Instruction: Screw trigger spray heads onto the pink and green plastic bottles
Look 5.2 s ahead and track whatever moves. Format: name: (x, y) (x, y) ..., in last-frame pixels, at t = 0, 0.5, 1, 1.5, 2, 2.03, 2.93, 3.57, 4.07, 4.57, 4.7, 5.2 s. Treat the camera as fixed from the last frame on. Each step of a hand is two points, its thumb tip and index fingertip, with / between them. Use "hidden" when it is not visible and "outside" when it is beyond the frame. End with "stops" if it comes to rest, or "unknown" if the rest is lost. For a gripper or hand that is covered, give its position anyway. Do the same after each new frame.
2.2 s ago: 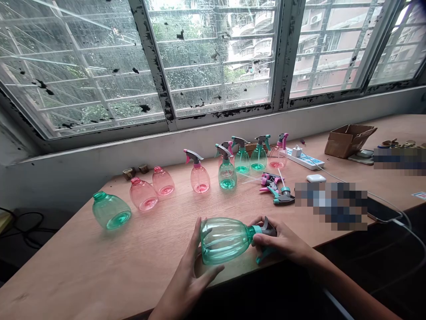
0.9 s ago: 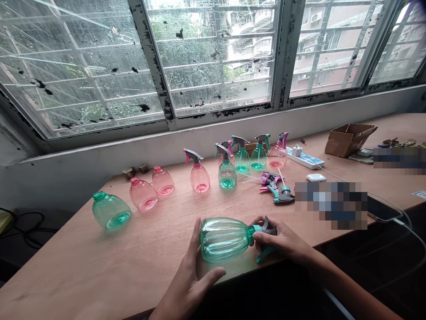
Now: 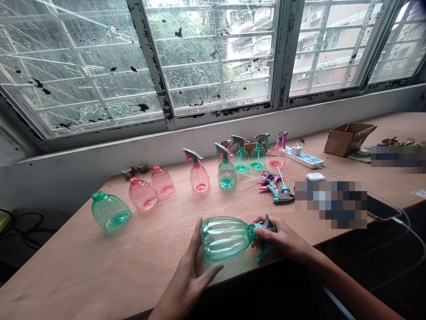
green plastic bottle: (226, 239) (225, 241) (225, 239) (226, 239) (226, 242) (226, 242) (229, 250) (214, 264) (213, 246) (197, 218) (198, 202) (203, 186)
grey and teal trigger spray head: (267, 229) (266, 231) (266, 230) (266, 230) (266, 233) (266, 233) (270, 234) (264, 253) (262, 227) (191, 192) (196, 177) (202, 165)
left hand: (218, 262)/(200, 220) (218, 262)/(201, 220) (218, 261)/(202, 220) (220, 266)/(201, 221) (222, 273)/(202, 222) (222, 272)/(203, 222) (223, 285)/(202, 226) (204, 288)/(191, 234) (212, 277)/(199, 226) (198, 236)/(193, 216) (201, 217)/(195, 200) (203, 195)/(202, 187)
right hand: (254, 230)/(251, 230) (253, 238)/(250, 229) (253, 238)/(251, 230) (253, 237)/(254, 234) (254, 241)/(254, 235) (254, 241)/(254, 235) (255, 240)/(254, 238) (249, 252)/(249, 257) (312, 246)/(253, 223) (261, 253)/(249, 213) (258, 248)/(247, 214) (257, 250)/(245, 225)

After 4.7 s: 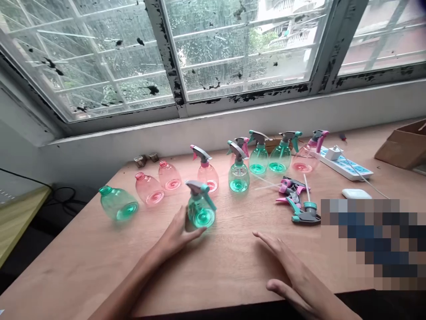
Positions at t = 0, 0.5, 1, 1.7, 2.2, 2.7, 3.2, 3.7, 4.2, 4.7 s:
green plastic bottle: (202, 212) (210, 190) (212, 187) stops
grey and teal trigger spray head: (200, 190) (209, 169) (213, 164) stops
pink plastic bottle: (149, 190) (149, 190) (149, 190) (162, 216) (212, 239) (209, 239) (218, 246) (220, 251) stops
grey and pink trigger spray head: hidden hidden hidden hidden hidden (324, 220) (293, 251) (271, 265) stops
left hand: (204, 227)/(199, 205) (210, 198)/(209, 188) (211, 198)/(203, 176) (166, 214)/(156, 198) (221, 264)/(206, 226) (211, 263)/(196, 231) (217, 270)/(201, 233) (223, 282)/(200, 234) (223, 295)/(200, 231) (215, 287)/(197, 232)
right hand: (265, 281)/(257, 236) (263, 275)/(253, 244) (258, 276)/(249, 253) (284, 206)/(285, 190) unknown

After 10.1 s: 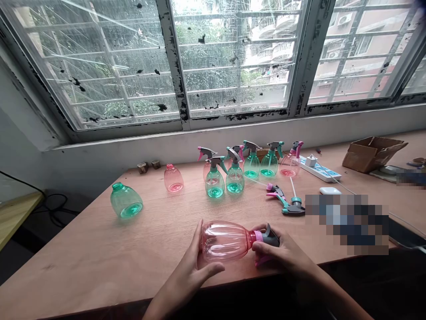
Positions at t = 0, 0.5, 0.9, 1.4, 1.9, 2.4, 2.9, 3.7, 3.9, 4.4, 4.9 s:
left hand: (222, 262)/(202, 218) (223, 263)/(206, 217) (221, 260)/(206, 217) (221, 261)/(208, 220) (220, 260)/(208, 217) (225, 272)/(207, 219) (226, 269)/(209, 218) (223, 265)/(205, 216) stops

